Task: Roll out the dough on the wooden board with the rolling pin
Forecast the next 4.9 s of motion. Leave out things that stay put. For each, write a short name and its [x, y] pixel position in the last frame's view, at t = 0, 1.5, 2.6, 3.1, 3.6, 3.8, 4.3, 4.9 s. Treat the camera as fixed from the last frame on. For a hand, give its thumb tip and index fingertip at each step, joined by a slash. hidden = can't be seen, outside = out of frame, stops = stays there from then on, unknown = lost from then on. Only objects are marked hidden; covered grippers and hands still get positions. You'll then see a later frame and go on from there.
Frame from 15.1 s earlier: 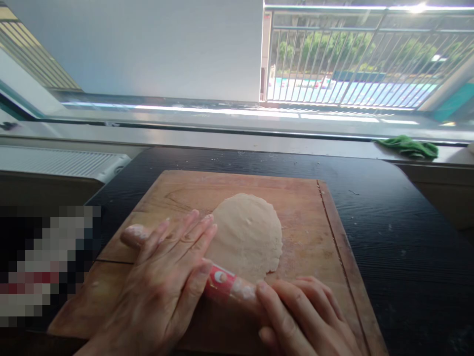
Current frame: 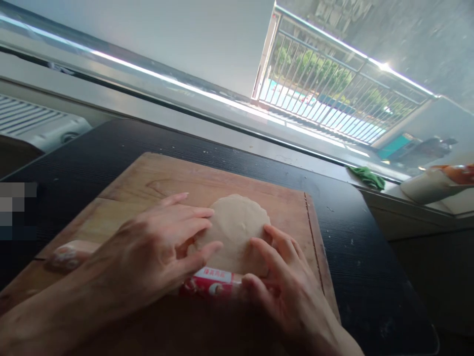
wooden rolling pin with red label: [189, 281] [234, 260] [206, 274] [233, 251] [225, 248] [251, 233] [239, 239] [240, 230]
right hand: [251, 277]/[254, 244] [272, 320]/[259, 289] unknown

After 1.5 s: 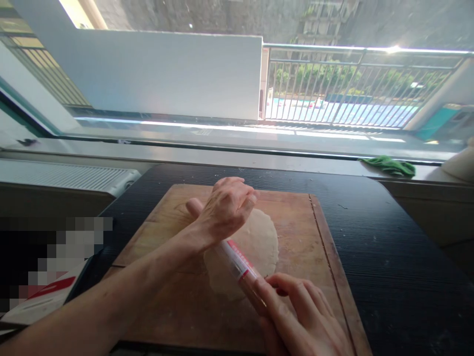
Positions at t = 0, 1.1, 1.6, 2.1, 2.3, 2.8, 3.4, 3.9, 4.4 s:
wooden rolling pin with red label: [236, 258] [218, 274] [240, 254] [235, 253] [253, 236] [242, 242] [242, 234] [244, 227] [246, 216]
left hand: [254, 194]/[253, 201] [224, 228]/[232, 213] [258, 192]/[257, 188] [245, 200]/[244, 191] [264, 184]/[259, 179] [240, 227]/[239, 205] [229, 220]/[233, 209] [233, 214]/[236, 202] [242, 183]/[240, 184]

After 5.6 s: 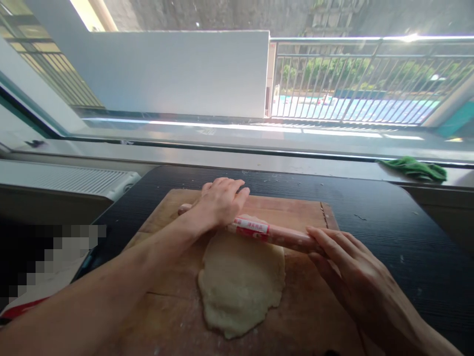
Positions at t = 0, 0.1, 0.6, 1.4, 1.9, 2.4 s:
wooden rolling pin with red label: [253, 228] [259, 223] [254, 239] [249, 252] [250, 254] [251, 241]
left hand: [247, 190]/[245, 187] [253, 178]/[247, 179] [244, 210]/[244, 198] [229, 234]/[236, 212] [230, 236]/[235, 212] [238, 219]/[240, 207]
right hand: [317, 259]/[308, 230] [318, 252]/[309, 226] [318, 271]/[307, 240] [322, 299]/[310, 262] [316, 305]/[305, 267] [305, 263]/[300, 257]

